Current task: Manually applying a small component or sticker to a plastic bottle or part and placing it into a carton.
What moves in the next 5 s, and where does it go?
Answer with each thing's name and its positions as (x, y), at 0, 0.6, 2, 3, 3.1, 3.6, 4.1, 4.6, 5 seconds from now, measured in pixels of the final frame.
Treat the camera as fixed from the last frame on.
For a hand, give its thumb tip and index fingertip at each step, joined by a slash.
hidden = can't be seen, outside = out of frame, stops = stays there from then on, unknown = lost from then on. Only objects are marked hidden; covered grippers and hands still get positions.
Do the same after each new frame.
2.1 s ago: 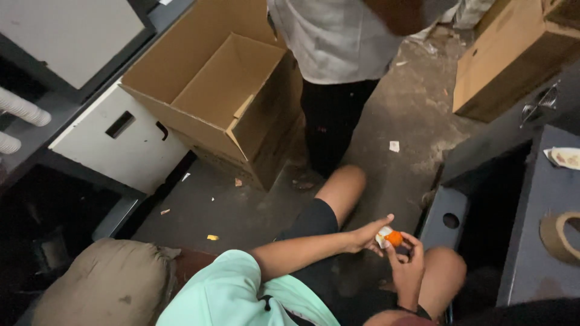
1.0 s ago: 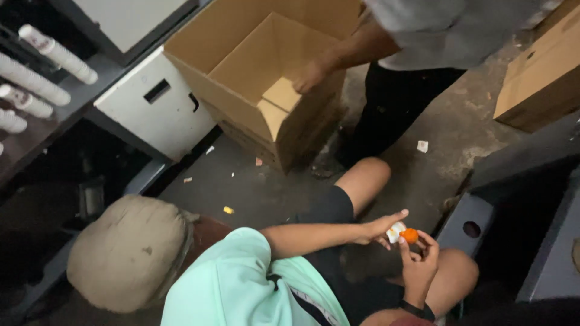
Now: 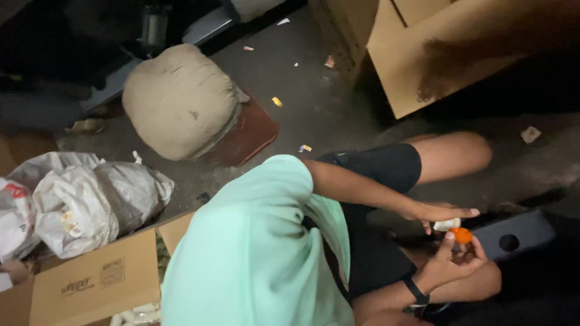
round orange sweet: (461, 235) (480, 237) outside outside outside (473, 227) (475, 219) (475, 221) (470, 221)
small white paper sweet cup: (447, 225) (459, 219) (464, 240) (462, 235) (461, 231) (443, 216) (457, 208) stops
left hand: (474, 212)/(457, 228) (473, 198)/(470, 224) (487, 219)/(477, 248) (484, 217)/(473, 242) (480, 211)/(473, 237) (463, 203)/(455, 220) (472, 200)/(472, 210) stops
right hand: (453, 232)/(473, 239) (472, 243)/(499, 242) outside outside outside (456, 229)/(484, 230) (459, 216)/(490, 224) (459, 217)/(489, 225) (456, 218)/(483, 225)

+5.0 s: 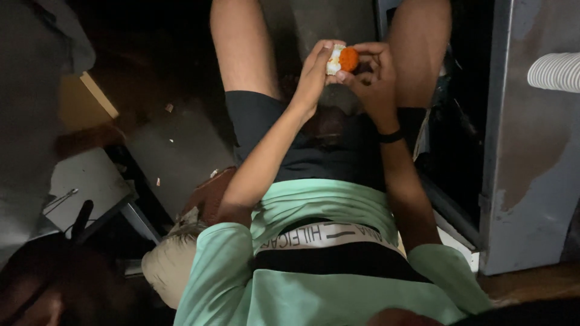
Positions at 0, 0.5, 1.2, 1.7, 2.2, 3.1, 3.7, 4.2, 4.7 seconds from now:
round orange sweet: (349, 59) (355, 66) (389, 80) (390, 82) (392, 87) (364, 68) (358, 66) (361, 68) (363, 67)
small white paper sweet cup: (334, 60) (341, 68) (353, 77) (360, 83) (362, 76) (349, 68) stops
left hand: (328, 45)/(345, 46) (337, 50)/(351, 56) (366, 59)/(378, 66) (362, 61)/(374, 67) (361, 58)/(380, 69) (342, 52)/(355, 57) (340, 51)/(352, 59) (344, 55)/(355, 58) (339, 51)/(356, 55)
right hand: (339, 72)/(359, 47) (344, 79)/(363, 54) (379, 96)/(397, 70) (379, 97)/(397, 74) (381, 99)/(398, 76) (354, 81)/(369, 60) stops

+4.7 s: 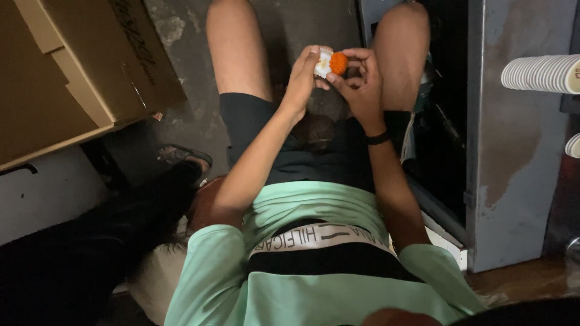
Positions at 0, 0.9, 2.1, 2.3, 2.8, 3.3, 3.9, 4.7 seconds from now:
round orange sweet: (338, 62) (329, 64) (327, 70) (325, 88) (343, 99) (348, 90) (346, 78) (386, 182)
small white paper sweet cup: (324, 64) (318, 62) (322, 69) (327, 76) (338, 91) (344, 83) (334, 77) (328, 73)
left hand: (314, 49)/(331, 53) (307, 45)/(326, 50) (311, 51)/(328, 55) (324, 74)/(330, 65) (333, 71)/(344, 76) (340, 60)/(351, 72) (319, 62)/(339, 64) (314, 51)/(336, 69)
right hand: (328, 75)/(345, 52) (320, 76)/(335, 51) (319, 82)/(332, 58) (319, 99)/(329, 74) (336, 108)/(352, 91) (338, 97)/(360, 79) (340, 92)/(358, 67) (435, 196)/(412, 145)

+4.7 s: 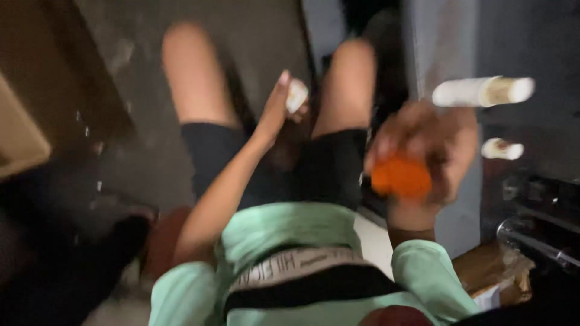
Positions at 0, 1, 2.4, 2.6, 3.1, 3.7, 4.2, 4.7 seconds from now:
round orange sweet: (401, 177) hidden hidden hidden outside (305, 93) (293, 85) (291, 89)
small white paper sweet cup: (296, 95) (302, 116) (297, 118) (295, 117) (292, 121) (285, 109) (275, 93) (276, 93)
left hand: (283, 77)/(302, 92) (291, 97)/(309, 110) (289, 99)/(304, 114) (286, 97)/(301, 110) (282, 102)/(298, 114) (275, 91)/(291, 101) (261, 79)/(279, 82) (265, 79)/(282, 82)

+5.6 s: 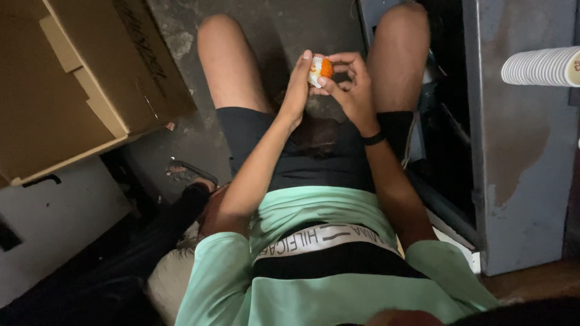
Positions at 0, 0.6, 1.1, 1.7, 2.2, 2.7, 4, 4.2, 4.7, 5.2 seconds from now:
round orange sweet: (326, 68) (326, 70) (331, 68) (330, 72) (330, 75) (326, 75) (326, 96) stops
small white paper sweet cup: (315, 71) (315, 73) (318, 73) (318, 77) (319, 81) (317, 82) (326, 98) (326, 100) stops
left hand: (306, 53)/(326, 60) (304, 54)/(326, 62) (306, 57)/(326, 63) (305, 59)/(327, 65) (308, 63)/(329, 71) (305, 64)/(323, 72) (318, 76)/(331, 84) (320, 79)/(331, 85) (321, 79)/(334, 88) (322, 79)/(335, 87)
right hand: (319, 80)/(330, 59) (318, 82)/(331, 59) (325, 79)/(335, 58) (323, 82)/(335, 62) (324, 85)/(334, 65) (319, 89)/(328, 69) (320, 103)/(335, 88) stops

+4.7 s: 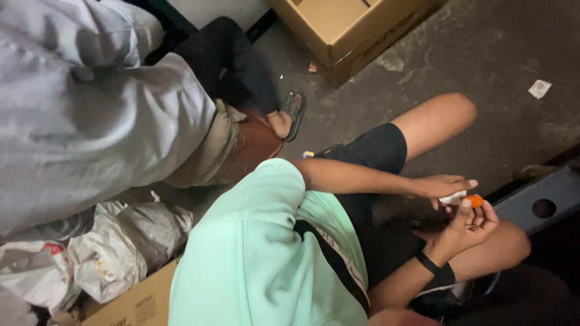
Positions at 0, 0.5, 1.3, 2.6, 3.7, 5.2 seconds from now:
round orange sweet: (474, 201) (475, 201) (480, 201) (488, 207) (488, 214) outside
small white paper sweet cup: (453, 197) (455, 199) (460, 198) (471, 203) (470, 205) (472, 189)
left hand: (475, 182)/(467, 194) (478, 184)/(468, 195) (484, 185)/(473, 195) (496, 188)/(484, 209) (491, 189)/(492, 196) (488, 168)/(484, 189)
right hand: (468, 201)/(484, 203) (468, 201)/(484, 202) (474, 199)/(490, 202) (481, 204)/(499, 208) (478, 214)/(496, 216) outside

